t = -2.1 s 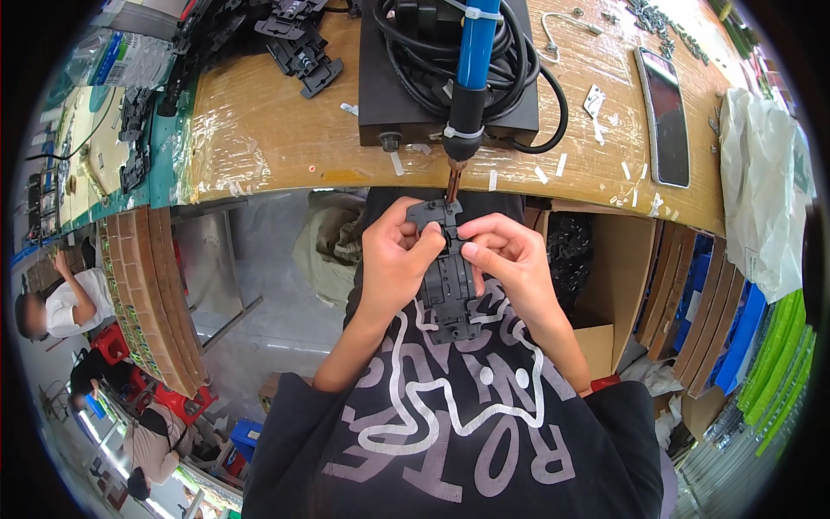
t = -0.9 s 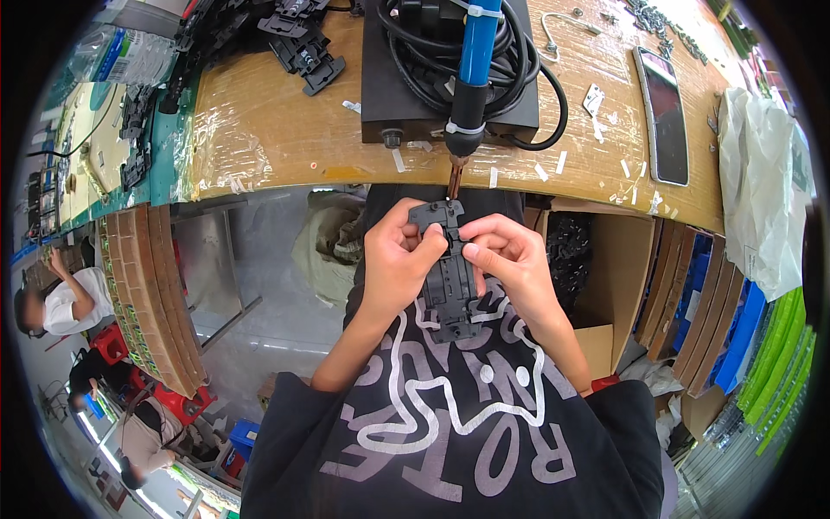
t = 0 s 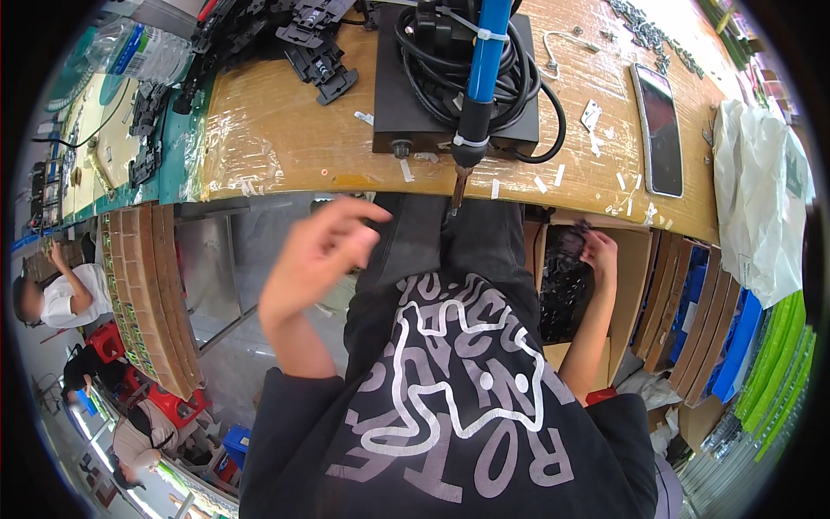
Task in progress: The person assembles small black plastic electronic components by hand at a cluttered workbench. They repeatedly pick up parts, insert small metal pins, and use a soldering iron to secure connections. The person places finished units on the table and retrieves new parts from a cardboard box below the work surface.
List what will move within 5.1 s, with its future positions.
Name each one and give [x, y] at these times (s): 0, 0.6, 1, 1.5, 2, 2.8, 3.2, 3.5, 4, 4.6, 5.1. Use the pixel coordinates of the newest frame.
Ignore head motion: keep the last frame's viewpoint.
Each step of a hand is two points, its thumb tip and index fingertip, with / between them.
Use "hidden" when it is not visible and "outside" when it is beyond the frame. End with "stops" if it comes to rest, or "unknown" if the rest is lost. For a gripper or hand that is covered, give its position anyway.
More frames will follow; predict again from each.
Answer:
black plastic component: [193, 80] [195, 79] [200, 73] [193, 102] [218, 171] [344, 317] [397, 303] [392, 298] [386, 294] [385, 298] [397, 301]
small metal pin: hidden hidden hidden hidden hidden [587, 247] [490, 291] [476, 277] [461, 274] [461, 269] [470, 273]
left hand: [367, 229]/[375, 212] [199, 94]/[173, 88] [196, 85]/[175, 85] [186, 112]/[180, 121] [232, 189]/[230, 177] [380, 321]/[363, 284] [444, 307]/[418, 281] [443, 301]/[414, 285] [442, 291]/[407, 280] [442, 292]/[406, 287] [450, 298]/[414, 287]
right hand: [586, 237]/[583, 237] [673, 259]/[672, 258] [701, 122]/[703, 113] [634, 43]/[635, 36] [655, 39]/[653, 34] [585, 256]/[601, 238] [494, 294]/[495, 286] [487, 286]/[485, 282] [468, 279]/[483, 261] [468, 271]/[490, 258] [479, 273]/[514, 266]

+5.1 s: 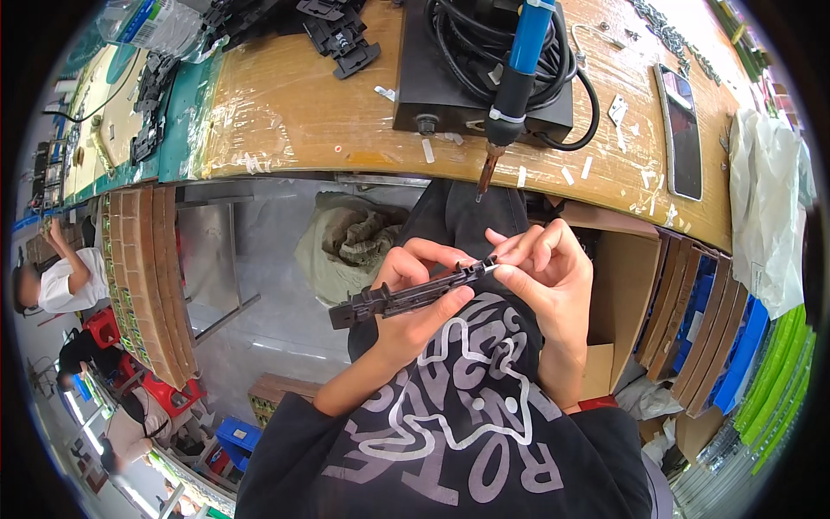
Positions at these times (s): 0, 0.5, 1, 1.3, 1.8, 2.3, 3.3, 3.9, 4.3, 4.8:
black plastic component: [412, 295] [415, 307] [414, 305] [413, 292] [415, 309] [433, 317] [434, 310] [441, 268] stops
left hand: [468, 294]/[430, 281] [469, 300]/[429, 293] [469, 302]/[427, 290] [469, 299]/[428, 284] [472, 304]/[433, 294] [474, 315]/[443, 308] [448, 296]/[473, 292] [459, 265]/[465, 246] [457, 259]/[459, 237] [453, 250]/[446, 226]
right hand: [500, 267]/[538, 262] [501, 274]/[541, 267] [501, 280]/[547, 267] [504, 282]/[550, 269] [500, 278]/[544, 275] [499, 285]/[493, 272] [480, 277]/[475, 273] [475, 244]/[468, 232] [477, 245]/[473, 230] [466, 279]/[463, 263]

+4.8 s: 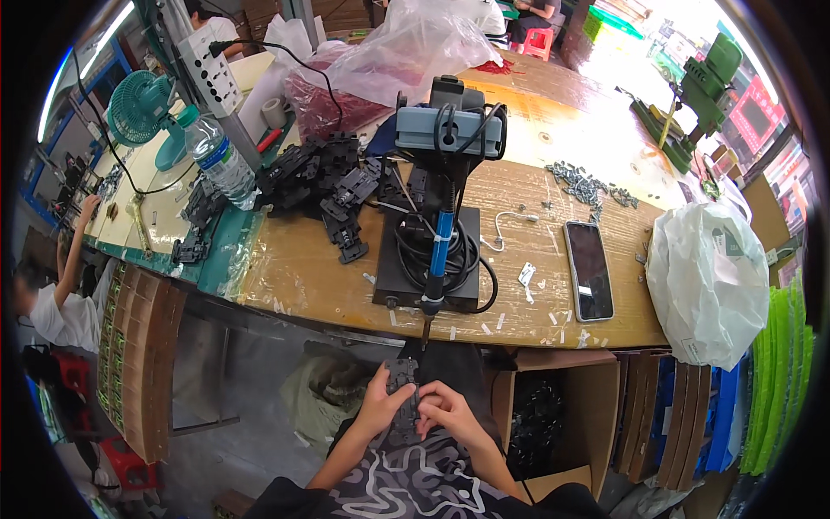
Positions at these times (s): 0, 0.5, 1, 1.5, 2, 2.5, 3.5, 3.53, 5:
black plastic component: [403, 400] [407, 400] [413, 396] stops
small metal pin: hidden [415, 356] [419, 348] stops
left hand: [413, 387]/[408, 370] [415, 384]/[415, 365] [420, 380]/[419, 362] [428, 381]/[428, 360] [427, 380]/[426, 358] unknown
right hand: [422, 407]/[420, 397] [420, 409]/[421, 395] [421, 415]/[425, 391] stops

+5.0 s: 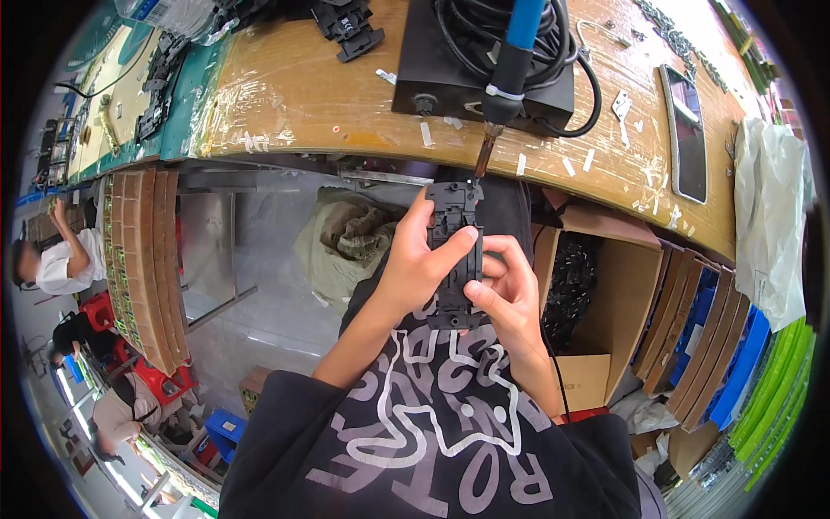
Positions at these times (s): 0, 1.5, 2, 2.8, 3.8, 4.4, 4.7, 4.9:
black plastic component: hidden hidden hidden hidden [210, 17] [234, 190] [451, 325] [496, 331]
left hand: [474, 231]/[467, 199] [401, 209]/[396, 191] [342, 156]/[339, 133] [276, 17]/outside [179, 55]/[172, 58] [195, 143]/[212, 134] [453, 303]/[450, 256] [486, 323]/[492, 272]
right hand: [469, 285]/[475, 248] [570, 293]/[566, 292] [564, 293]/[565, 289] [725, 165]/[734, 158] [684, 84]/[687, 83] [692, 88]/[688, 81] [698, 96]/[687, 78] [694, 95]/[689, 82]

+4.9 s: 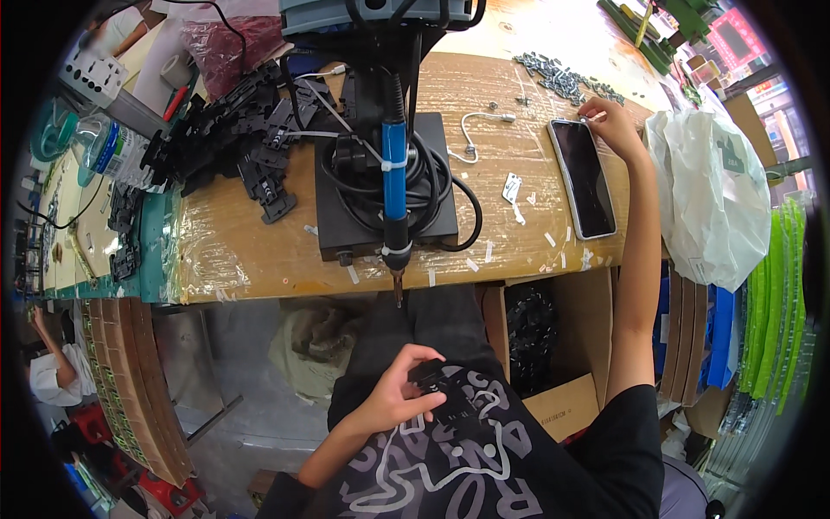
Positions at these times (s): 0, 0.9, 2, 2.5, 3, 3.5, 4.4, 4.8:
black plastic component: [453, 402] [475, 356] [469, 346] [472, 345] [477, 348] [471, 352] [413, 380] [406, 363]
small metal pin: hidden hidden [495, 338] [490, 334] [495, 334] [485, 334] [426, 324] [406, 303]
left hand: [443, 398]/[437, 358] [455, 383]/[427, 367] [484, 357]/[470, 337] [483, 350]/[478, 337] [487, 352]/[483, 338] [483, 355]/[476, 344] [412, 336]/[421, 335] [401, 322]/[400, 317]
right hand: [592, 124]/[584, 114] [631, 195]/[632, 182] [507, 333]/[509, 312] [500, 330]/[510, 307] [502, 329]/[512, 315] [494, 329]/[499, 318] [439, 332]/[434, 317] [424, 362]/[419, 342]

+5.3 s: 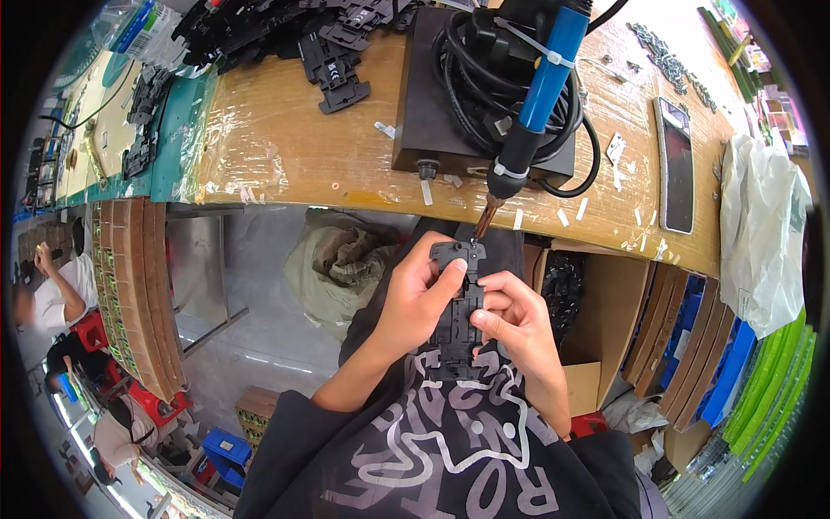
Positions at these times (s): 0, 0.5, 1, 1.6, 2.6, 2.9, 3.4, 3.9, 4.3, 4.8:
black plastic component: [456, 311] [455, 309] [455, 306] [458, 303] [459, 305] [459, 304] [459, 300] [469, 307] [470, 300] [510, 269]
left hand: [462, 263]/[461, 255] [461, 262]/[459, 255] [461, 258]/[458, 252] [463, 255]/[461, 246] [465, 255]/[463, 245] [464, 254]/[463, 245] [464, 254]/[467, 242] [470, 264]/[476, 253] [471, 260]/[479, 255] [390, 251]/[392, 244]
right hand: [476, 314]/[475, 289] [474, 311]/[473, 287] [471, 306]/[471, 282] [478, 304]/[476, 280] [476, 308]/[475, 280] [479, 304]/[478, 278] [478, 302]/[477, 276] [486, 309]/[487, 281] [486, 300]/[485, 278] [540, 269]/[543, 259]

